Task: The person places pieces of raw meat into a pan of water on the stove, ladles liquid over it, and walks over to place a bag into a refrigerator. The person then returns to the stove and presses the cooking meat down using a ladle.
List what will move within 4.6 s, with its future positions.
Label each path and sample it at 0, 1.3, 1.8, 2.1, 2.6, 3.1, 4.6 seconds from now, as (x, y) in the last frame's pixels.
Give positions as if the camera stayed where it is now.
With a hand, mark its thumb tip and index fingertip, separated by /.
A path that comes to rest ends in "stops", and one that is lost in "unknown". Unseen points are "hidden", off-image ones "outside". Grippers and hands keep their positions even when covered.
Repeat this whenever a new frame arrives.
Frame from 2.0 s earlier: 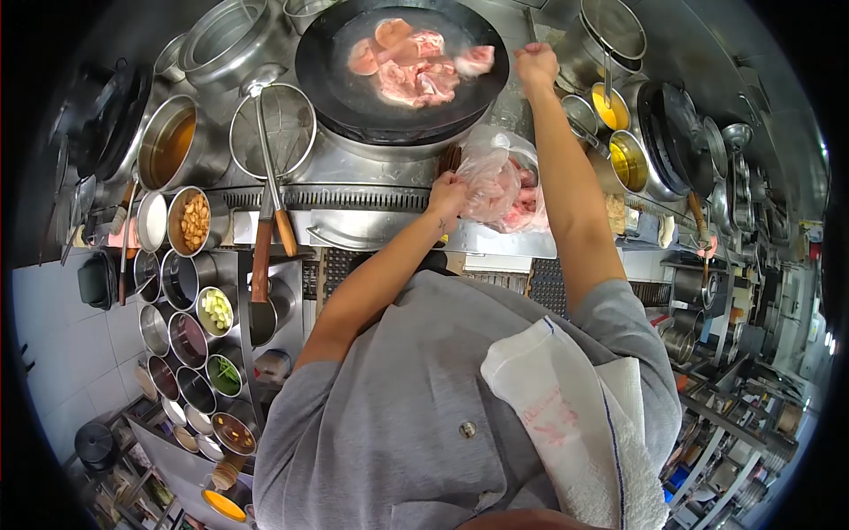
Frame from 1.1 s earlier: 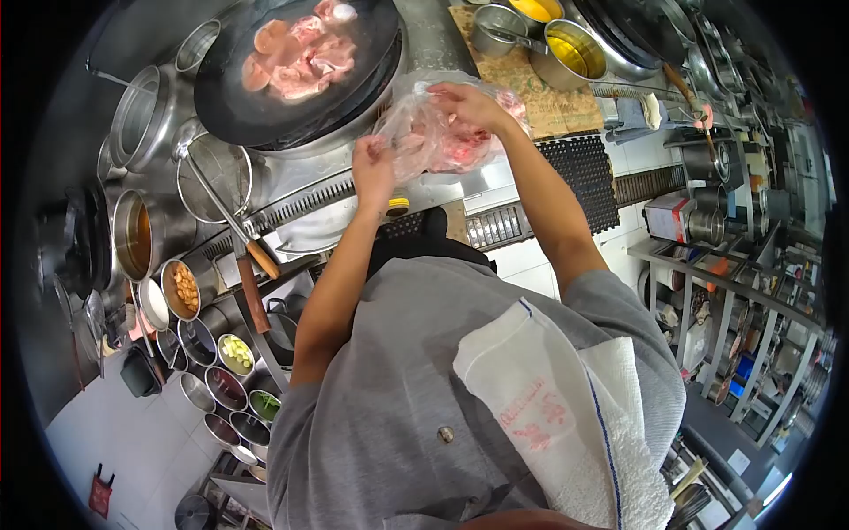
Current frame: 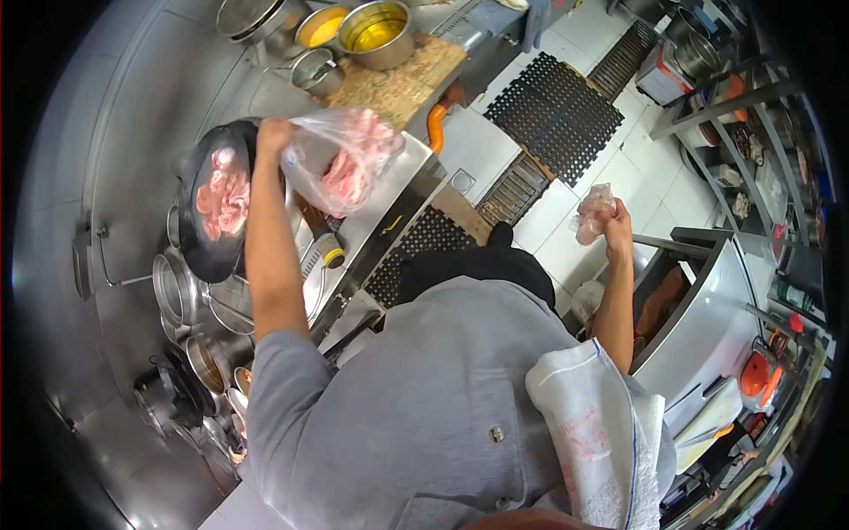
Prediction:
small crumpled plastic bag: (594, 213) (698, 153) (755, 244) (800, 263) hidden hidden hidden
left hand: (291, 126)/(294, 127) (571, 86)/(552, 86) (668, 50)/(658, 44) (644, 54)/(630, 50) (692, 77)/(683, 71) (725, 144)/(722, 144) (238, 272)/(228, 272)
right hand: (600, 212)/(599, 198) (699, 154)/(698, 147) (762, 246)/(759, 249) (799, 265)/(802, 266) (748, 246)/(750, 253) (695, 202)/(694, 209) (367, 267)/(360, 266)

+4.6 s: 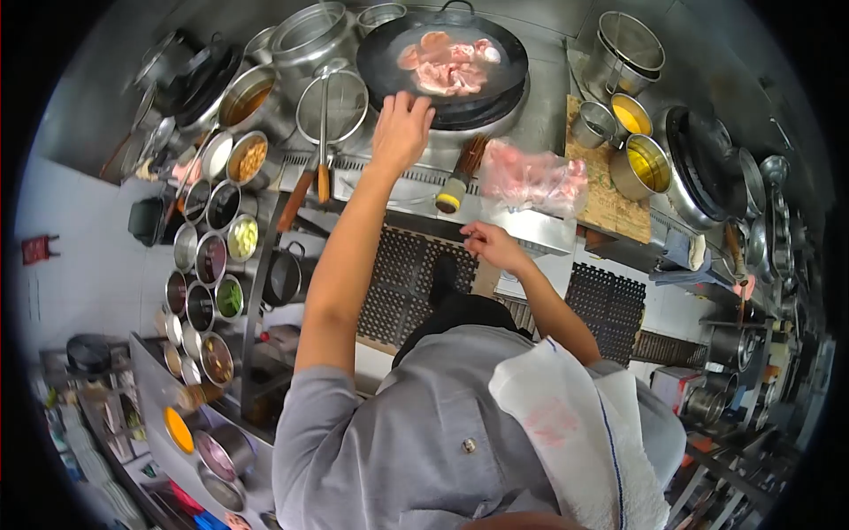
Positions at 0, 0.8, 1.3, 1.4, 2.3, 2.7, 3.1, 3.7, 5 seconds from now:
steel ladle with wooden handle: (324, 130) (324, 130) (325, 127) (324, 127) (309, 28) (297, 22) outside outside (303, 29)
left hand: (432, 115)/(426, 102) (436, 109)/(430, 97) (244, 170)/(248, 170) (237, 178)/(241, 179) (218, 178)/(221, 177) (219, 155)/(224, 154) (302, 23)/(309, 23) (442, 18)/(440, 15) (278, 68)/(289, 72)
right hand: (467, 244)/(463, 236) (441, 174)/(440, 165) (317, 170)/(331, 166) (318, 166)/(332, 163) (302, 40)/(306, 41) (292, 8)/(291, 14) outside outside (297, 20)/(297, 21)

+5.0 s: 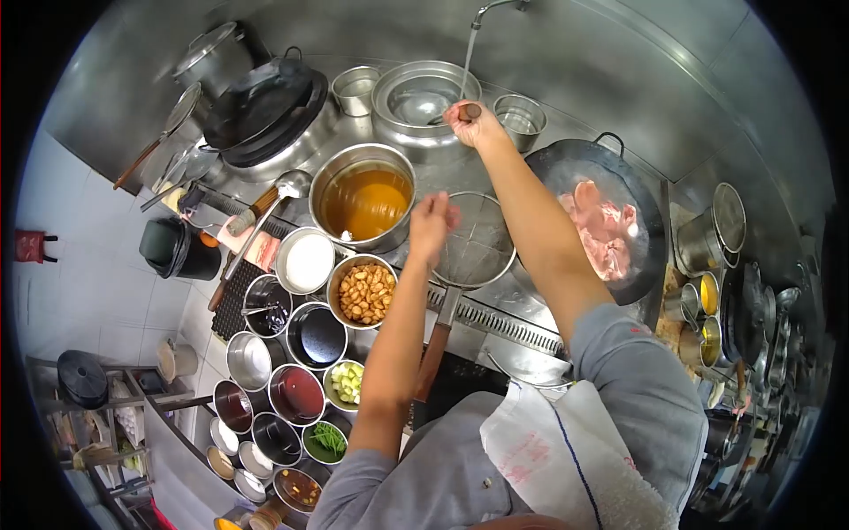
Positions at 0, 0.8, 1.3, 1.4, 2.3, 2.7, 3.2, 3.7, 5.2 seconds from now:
steel ladle with wooden handle: (448, 113) (582, 200) (627, 273) (621, 276) (606, 256) (640, 263) (682, 298) (679, 345) (638, 372)
left hand: (445, 194)/(452, 199) (597, 201)/(594, 214) (633, 301)/(627, 304) (630, 306)/(622, 306) (615, 292)/(606, 286) (650, 292)/(650, 289) (645, 332)/(644, 323) (612, 321)/(608, 318) (565, 408)/(570, 402)
right hand: (457, 104)/(456, 107) (625, 221)/(614, 220) (598, 204)/(594, 199) (586, 205)/(584, 201) (615, 190)/(615, 191) (653, 260)/(639, 274) (675, 310)/(674, 310) (666, 372)/(665, 370) (546, 480)/(546, 479)

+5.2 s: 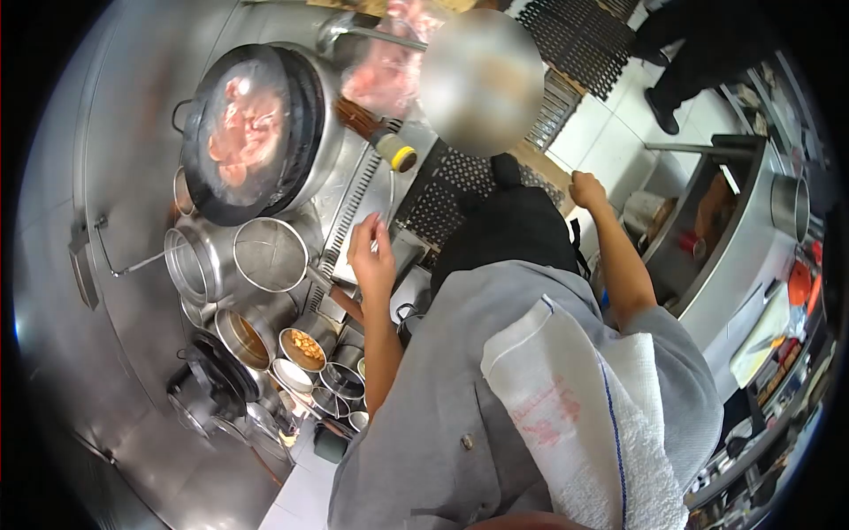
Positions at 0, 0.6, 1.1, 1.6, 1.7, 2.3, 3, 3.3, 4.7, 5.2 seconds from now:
steel ladle with wooden handle: (395, 40) (395, 40) (395, 40) (395, 40) (395, 40) (395, 40) (395, 40) (395, 40) (239, 68) (129, 223)
left hand: (381, 225)/(376, 215) (461, 138)/(452, 136) (463, 124)/(462, 120) (463, 125)/(459, 114) (464, 124)/(461, 115) (465, 122)/(463, 121) (464, 120)/(463, 119) (465, 121)/(462, 120) (453, 306)/(453, 301) (465, 297)/(466, 294)
right hand: (572, 185)/(574, 181) (633, 245)/(632, 244) (647, 233)/(644, 232) (639, 229)/(637, 230) (639, 227)/(637, 228) (639, 236)/(636, 234) (642, 234)/(639, 232) (644, 234)/(642, 233) (328, 139)/(318, 102) (151, 264)/(144, 252)

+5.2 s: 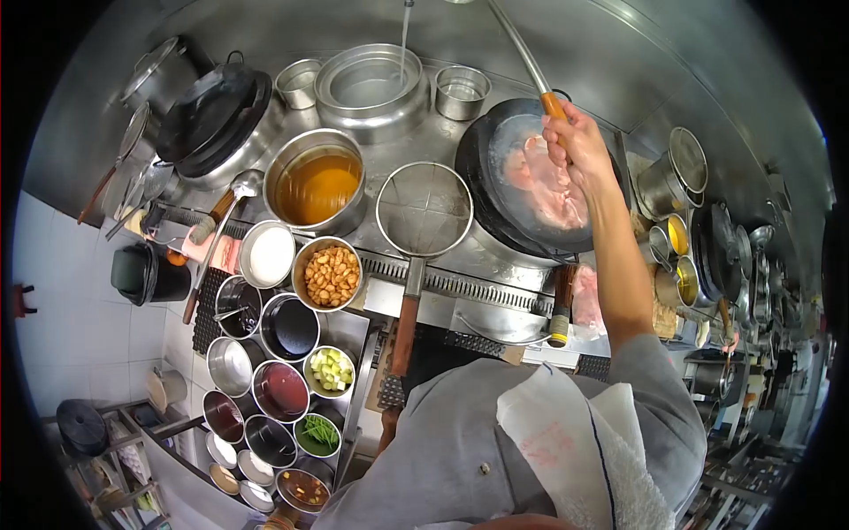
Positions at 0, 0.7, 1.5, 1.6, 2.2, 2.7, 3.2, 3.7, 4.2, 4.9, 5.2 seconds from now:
steel ladle with wooden handle: (521, 53) (429, 83) (445, 94) (475, 111) (526, 220) (522, 220) (512, 182) (395, 93) (412, 92) (412, 254) (400, 289)
left hand: (400, 402)/(400, 400) (402, 396)/(403, 396) (404, 226)/(411, 222) (405, 193)/(412, 190) (417, 189)/(417, 186) (415, 182)/(410, 181) (418, 189)/(403, 190) (420, 254)/(419, 244) (409, 155)/(420, 162) (453, 272)/(457, 275) (453, 326)/(452, 319)
right hand: (544, 122)/(543, 104) (462, 128)/(464, 125) (504, 101)/(477, 113) (542, 129)/(514, 137) (591, 297)/(573, 287) (582, 317)/(570, 291) (563, 271)/(551, 252) (391, 110)/(391, 110) (447, 83)/(415, 96) (484, 255)/(472, 270) (435, 224)/(428, 226)

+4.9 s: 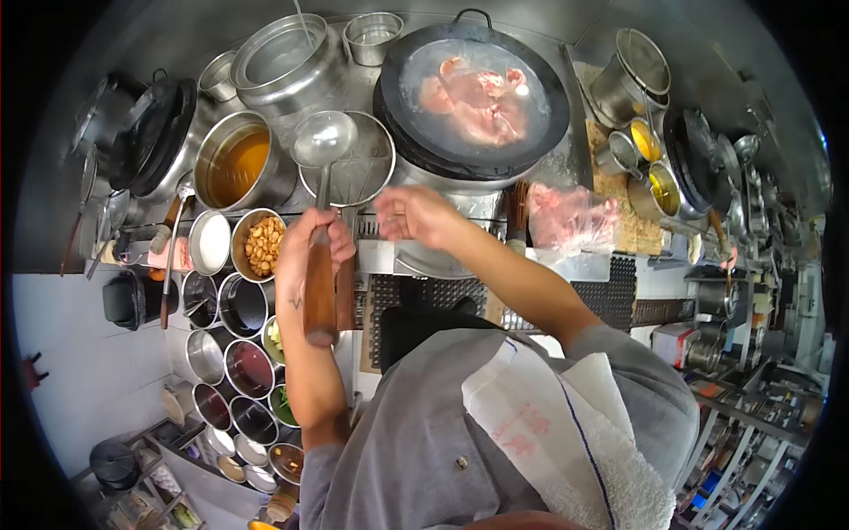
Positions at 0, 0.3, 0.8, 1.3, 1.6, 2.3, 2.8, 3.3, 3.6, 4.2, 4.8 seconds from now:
steel ladle with wooden handle: (322, 205) (327, 241) (319, 239) (301, 237) (308, 246) (313, 244) (335, 192) (541, 163) (599, 243) (629, 154) (283, 48)
left hand: (329, 210)/(336, 213) (333, 267)/(341, 260) (337, 277)/(334, 262) (323, 278)/(319, 262) (328, 281)/(325, 262) (338, 276)/(333, 262) (364, 228)/(344, 215) (526, 216)/(526, 194) (499, 227)/(497, 217) (396, 260)/(391, 252) (289, 317)/(286, 314)
right hand: (386, 187)/(379, 206) (356, 171)/(350, 175) (340, 160)/(341, 160) (369, 122)/(359, 161) (392, 118)/(378, 170) (353, 150)/(357, 165) (385, 218)/(392, 225) (557, 265)/(564, 255) (585, 315)/(585, 312) (615, 245)/(621, 226) (303, 65)/(305, 60)

